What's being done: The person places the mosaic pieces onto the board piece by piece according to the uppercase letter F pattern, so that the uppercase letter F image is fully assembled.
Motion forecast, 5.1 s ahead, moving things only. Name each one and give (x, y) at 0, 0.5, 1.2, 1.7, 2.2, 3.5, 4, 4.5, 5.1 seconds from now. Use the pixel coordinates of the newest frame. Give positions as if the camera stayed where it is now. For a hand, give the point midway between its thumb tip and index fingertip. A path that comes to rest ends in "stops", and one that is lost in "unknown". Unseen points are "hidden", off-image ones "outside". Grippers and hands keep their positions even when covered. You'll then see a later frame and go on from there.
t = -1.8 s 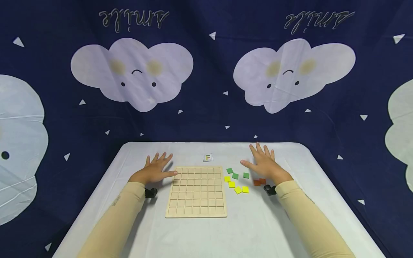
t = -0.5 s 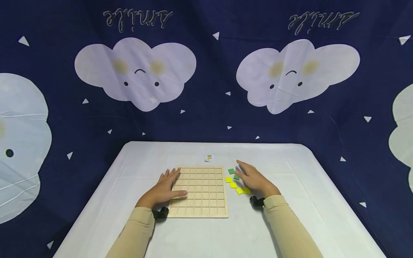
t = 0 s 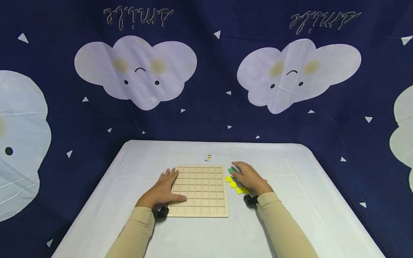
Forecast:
green square tile: (230, 171) (231, 171) (231, 171) (231, 170) (231, 169) (216, 165) (206, 169) (200, 171) (192, 174)
right hand: (232, 168) (231, 170) (231, 171) (230, 171) (230, 169) (215, 165) (205, 168) (198, 171) (192, 175)

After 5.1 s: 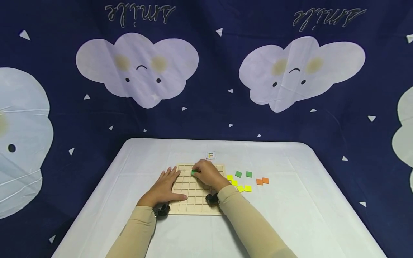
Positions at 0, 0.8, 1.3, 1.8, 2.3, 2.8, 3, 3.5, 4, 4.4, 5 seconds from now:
green square tile: (238, 174) (238, 174) (238, 174) (238, 174) (238, 174) (238, 174) (239, 174) (239, 174) (236, 172) (227, 171) (214, 170)
right hand: (193, 173) (192, 174) (193, 174) (213, 165) (234, 167) (239, 176) (239, 176) (239, 175) (237, 172) (228, 171) (214, 171)

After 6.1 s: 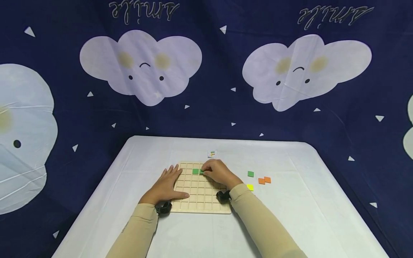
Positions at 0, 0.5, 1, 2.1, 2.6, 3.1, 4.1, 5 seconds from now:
green square tile: (250, 174) (250, 174) (250, 174) (250, 174) (251, 173) (251, 173) (245, 172) (229, 170)
right hand: (202, 172) (202, 172) (207, 168) (252, 169) (252, 175) (253, 176) (247, 174) (231, 171)

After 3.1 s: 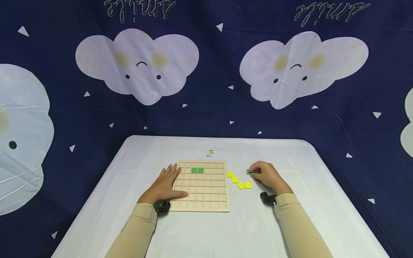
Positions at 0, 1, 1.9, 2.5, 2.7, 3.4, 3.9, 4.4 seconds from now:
green square tile: (249, 171) (244, 170) (228, 168) (215, 169) (211, 169) (206, 171) stops
right hand: (251, 174) (245, 172) (230, 170) (216, 171) (213, 171) (208, 171) (209, 172) (224, 169)

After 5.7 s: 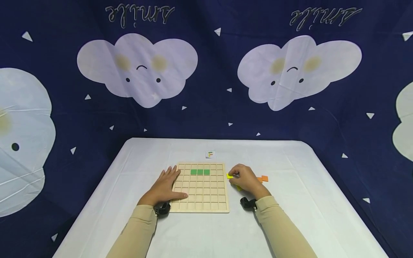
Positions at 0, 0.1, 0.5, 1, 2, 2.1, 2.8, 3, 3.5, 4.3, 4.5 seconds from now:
yellow square tile: (230, 176) (230, 176) (229, 177) (228, 176) (217, 172) (215, 172) (200, 173) (198, 174) (192, 177) stops
right hand: (230, 179) (230, 178) (230, 178) (230, 178) (219, 174) (217, 173) (202, 175) (199, 176) (194, 178) stops

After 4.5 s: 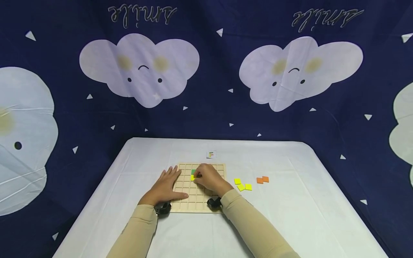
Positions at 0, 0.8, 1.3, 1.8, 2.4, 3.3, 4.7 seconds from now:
yellow square tile: (237, 181) (237, 181) (237, 181) (238, 181) (238, 181) (236, 180) (213, 181)
right hand: (194, 179) (216, 174) (232, 175) (237, 182) (236, 183) (235, 181) (214, 182)

